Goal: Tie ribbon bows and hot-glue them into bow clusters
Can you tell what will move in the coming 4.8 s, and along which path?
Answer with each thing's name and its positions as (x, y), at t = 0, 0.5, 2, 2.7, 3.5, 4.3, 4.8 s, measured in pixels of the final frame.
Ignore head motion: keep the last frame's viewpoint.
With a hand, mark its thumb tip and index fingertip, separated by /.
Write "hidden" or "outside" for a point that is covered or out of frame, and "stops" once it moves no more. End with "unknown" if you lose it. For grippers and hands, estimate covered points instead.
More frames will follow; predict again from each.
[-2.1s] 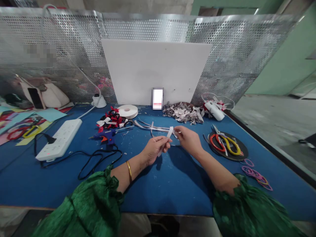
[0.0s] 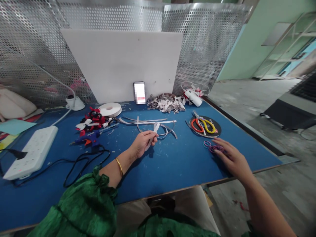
white ribbon strip: (159, 129) (159, 129) (157, 128) (153, 130) (159, 128) (160, 137) (156, 129)
bunch of pink and purple elastic bands: (214, 148) (194, 140) (176, 115) (172, 116) stops
left hand: (157, 134)/(158, 137) (158, 134)/(158, 137) (158, 134)/(158, 137) (155, 131)/(157, 135) (155, 129)/(156, 132) (166, 140)/(166, 141) (157, 132)/(160, 136)
right hand: (217, 150)/(212, 142) (188, 153)/(190, 140) (174, 124)/(175, 120) (156, 127)/(147, 126) (162, 121)/(162, 127) (165, 125)/(160, 107) (164, 124)/(161, 114)

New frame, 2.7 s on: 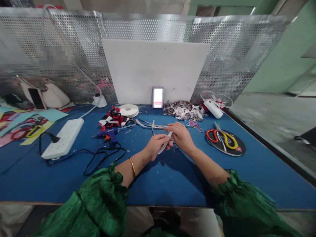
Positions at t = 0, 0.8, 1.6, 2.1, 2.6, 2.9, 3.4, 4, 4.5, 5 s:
white ribbon strip: (169, 136) (176, 135) (177, 144) (173, 135) (172, 136) (173, 134) (169, 135) (168, 137) (179, 135) (170, 133)
left hand: (173, 137)/(173, 141) (172, 135)/(172, 138) (183, 148)/(183, 149) (175, 139)/(176, 142) (174, 137)/(175, 140) (172, 136)/(173, 134) (167, 129)/(169, 131) (164, 128)/(165, 130) (181, 146)/(182, 148) (173, 135)/(175, 139)
right hand: (172, 133)/(164, 131) (180, 128)/(179, 134) (183, 133)/(180, 113) (181, 131)/(179, 120) (178, 134)/(175, 138) (181, 131)/(181, 137) (171, 139)/(171, 145) (172, 144)/(173, 147) (183, 126)/(181, 129) (181, 129)/(181, 120)

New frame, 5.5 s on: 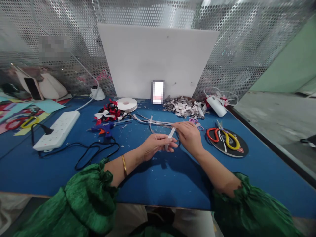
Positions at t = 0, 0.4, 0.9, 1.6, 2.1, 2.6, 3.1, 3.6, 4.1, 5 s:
white ribbon strip: (172, 133) (173, 131) (165, 128) (163, 134) (176, 141) (176, 141) (175, 140) (172, 135) (171, 139) (161, 125)
left hand: (174, 139)/(176, 142) (173, 137)/(176, 139) (166, 128)/(167, 126) (163, 126)/(163, 119) (171, 138)/(172, 128) (172, 142)/(177, 131) (176, 143)/(179, 139) (174, 140)/(178, 133) (174, 142)/(179, 134) (161, 123)/(162, 117)
right hand: (177, 128)/(171, 127) (178, 127)/(177, 127) (169, 134)/(170, 135) (166, 142)/(162, 143) (172, 134)/(169, 135) (172, 131)/(173, 131) (171, 132)/(172, 134) (181, 125)/(186, 115) (173, 131)/(167, 131) (170, 136)/(166, 136)

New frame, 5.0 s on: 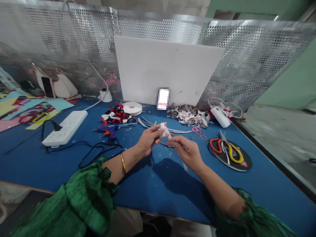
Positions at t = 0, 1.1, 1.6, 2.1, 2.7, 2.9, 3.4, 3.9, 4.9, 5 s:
white ribbon strip: (165, 131) (171, 141) (172, 142) (172, 141) (173, 141) (173, 140) (172, 138) (170, 141) (176, 141) (176, 141)
left hand: (166, 129)/(166, 123) (173, 139)/(174, 135) (174, 141)/(174, 136) (173, 142)/(174, 136) (173, 143)/(174, 138) (173, 143)/(174, 137) (174, 141)/(174, 135) (173, 139)/(174, 134) (175, 144)/(177, 137) (175, 145)/(178, 137)
right hand: (173, 143)/(169, 142) (174, 143)/(166, 142) (174, 143)/(167, 142) (174, 143)/(167, 142) (173, 143)/(168, 143) (173, 142)/(169, 143) (174, 141)/(172, 141) (171, 149)/(166, 150) (175, 140)/(173, 141) (175, 139)/(173, 141)

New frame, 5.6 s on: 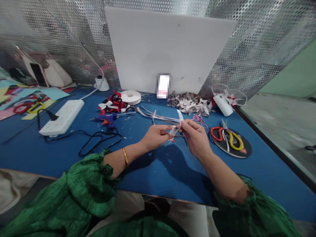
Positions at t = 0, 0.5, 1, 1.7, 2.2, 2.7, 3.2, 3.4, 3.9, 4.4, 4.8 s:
white ribbon strip: (174, 130) (172, 132) (170, 135) (171, 131) (171, 130) (171, 125) (167, 133) (166, 132) (169, 133) (176, 132) (171, 127)
left hand: (175, 137)/(179, 128) (174, 136)/(178, 131) (172, 141)/(179, 135) (175, 134)/(178, 128) (176, 134)/(178, 128) (171, 128)/(171, 119) (176, 137)/(180, 134) (175, 137)/(181, 130) (174, 139)/(180, 134) (179, 138)/(181, 127) (175, 129)/(176, 121)
right hand: (181, 122)/(179, 128) (175, 132)/(180, 141) (172, 136)/(178, 143) (171, 133)/(166, 128) (170, 132)/(170, 131) (183, 122)/(182, 125) (172, 136)/(166, 139) (172, 132)/(168, 134) (173, 132)/(172, 131) (170, 131)/(168, 130) (171, 134)/(171, 131)

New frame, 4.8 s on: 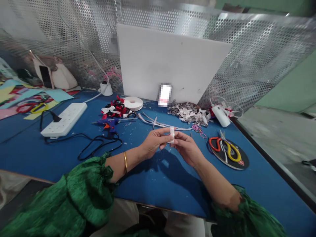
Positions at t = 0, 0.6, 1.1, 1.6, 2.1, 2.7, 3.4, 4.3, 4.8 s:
white ribbon strip: (172, 135) (171, 133) (171, 134) (171, 136) (170, 136) (174, 137) (168, 142) (172, 141) (170, 141)
left hand: (176, 137)/(176, 129) (174, 135)/(174, 128) (172, 135)/(172, 129) (174, 140)/(175, 135) (169, 128)/(174, 138) (171, 129)/(177, 134) (175, 137)/(174, 139) (171, 133)/(173, 137) (173, 141)/(169, 142)
right hand: (172, 141)/(172, 139) (175, 134)/(176, 136) (181, 131)/(182, 140) (178, 132)/(178, 140) (170, 142)/(171, 146) (180, 133)/(182, 138) (170, 142)/(170, 148) (179, 132)/(180, 141) (174, 137)/(176, 144)

